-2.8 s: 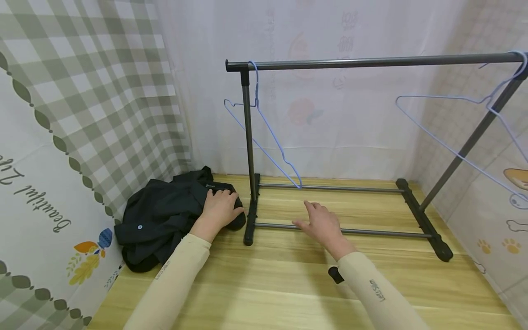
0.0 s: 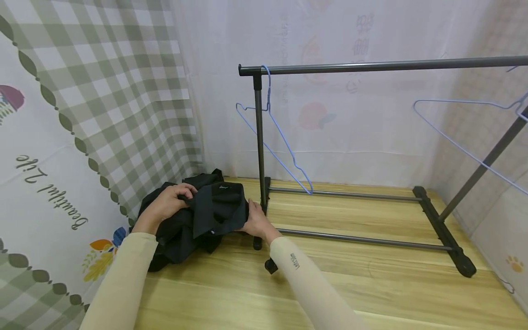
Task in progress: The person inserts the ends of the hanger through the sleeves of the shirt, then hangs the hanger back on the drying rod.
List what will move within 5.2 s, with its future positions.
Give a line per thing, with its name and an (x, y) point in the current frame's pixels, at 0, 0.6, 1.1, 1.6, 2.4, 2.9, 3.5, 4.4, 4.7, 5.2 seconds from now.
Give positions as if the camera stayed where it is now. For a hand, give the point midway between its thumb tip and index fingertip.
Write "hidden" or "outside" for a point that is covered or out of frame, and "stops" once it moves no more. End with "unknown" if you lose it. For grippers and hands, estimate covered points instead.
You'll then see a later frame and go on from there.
dark collared shirt: (202, 220) (210, 220) (239, 223) (292, 226) (379, 231) (332, 242) (314, 260) stops
left hand: (195, 204) (198, 195) (227, 194) (292, 187) (365, 187) (284, 194) (269, 220) (274, 222) stops
right hand: (244, 212) (259, 211) (300, 203) (365, 191) (460, 145) (375, 204) (324, 227) (324, 240) stops

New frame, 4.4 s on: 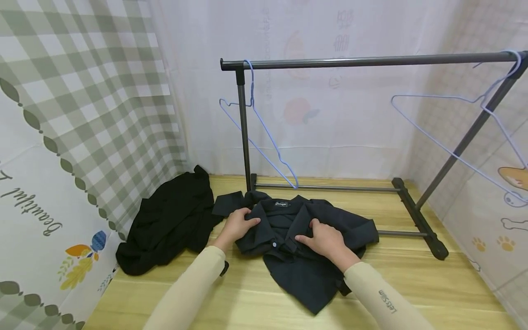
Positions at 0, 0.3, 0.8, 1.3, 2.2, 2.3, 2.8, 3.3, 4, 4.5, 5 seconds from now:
right hand: (310, 234) (311, 235) (312, 233) (326, 220) (434, 149) (454, 139) (521, 118) (503, 116) (478, 134) (421, 171) (378, 195)

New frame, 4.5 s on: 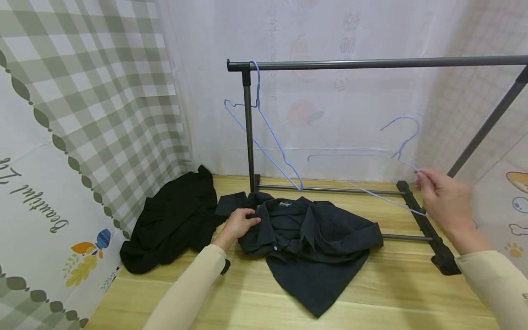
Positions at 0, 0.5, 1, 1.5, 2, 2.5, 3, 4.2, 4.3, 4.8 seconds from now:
dark collared shirt: (310, 250) (310, 250) (309, 251) (309, 251) (309, 251) (310, 251) (311, 252) (315, 243) stops
left hand: (264, 217) (263, 216) (266, 213) (270, 211) (282, 210) (299, 208) (309, 210) (263, 210) (257, 202) (248, 195)
right hand: (427, 174) (383, 198) (360, 206) (336, 204) (326, 205) (323, 207) (311, 205) (355, 194) (358, 193) (364, 195)

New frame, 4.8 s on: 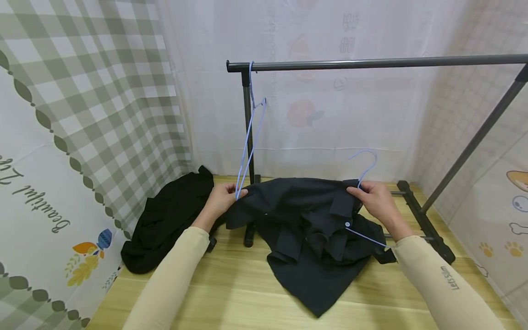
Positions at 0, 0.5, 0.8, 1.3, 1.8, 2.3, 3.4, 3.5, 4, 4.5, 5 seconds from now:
left hand: (249, 195) (236, 212) (235, 198) (238, 205) (235, 208) (232, 208) (125, 235) (145, 228) (265, 199) (277, 191) (264, 192)
right hand: (363, 194) (360, 200) (361, 199) (364, 198) (361, 199) (360, 201) (354, 202) (352, 203) (343, 202) (331, 205) (334, 196)

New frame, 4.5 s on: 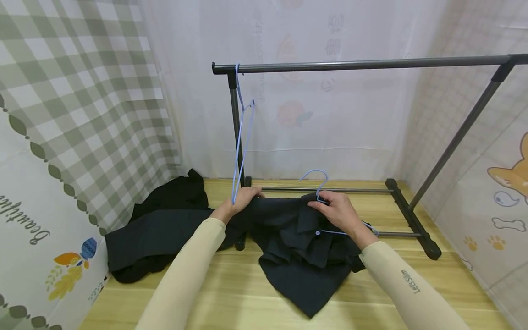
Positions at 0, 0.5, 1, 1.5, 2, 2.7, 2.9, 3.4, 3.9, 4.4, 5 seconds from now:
left hand: (268, 193) (255, 195) (252, 209) (292, 204) (268, 198) (255, 191) (256, 191) (264, 190) (255, 190) stops
right hand: (322, 207) (325, 197) (313, 198) (298, 202) (315, 210) (322, 209) (319, 213) (315, 214) (330, 204) (332, 195) (331, 194)

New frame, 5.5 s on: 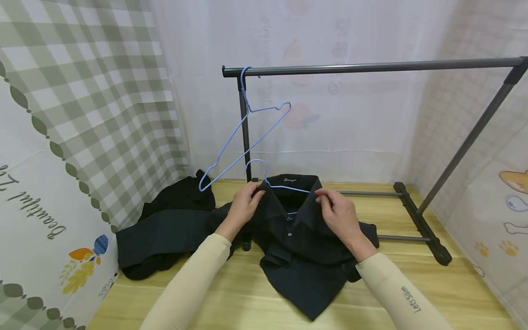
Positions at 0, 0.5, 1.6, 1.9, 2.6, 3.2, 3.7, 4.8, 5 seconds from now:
dark collared shirt: (304, 246) (304, 246) (304, 245) (305, 244) (306, 239) (310, 235) (315, 231) (316, 238) (317, 238)
left hand: (270, 191) (283, 195) (264, 190) (275, 195) (258, 185) (254, 182) (250, 183) (258, 187) (258, 187)
right hand: (323, 194) (317, 208) (330, 196) (326, 199) (352, 200) (379, 215) (410, 176) (414, 242) (427, 232)

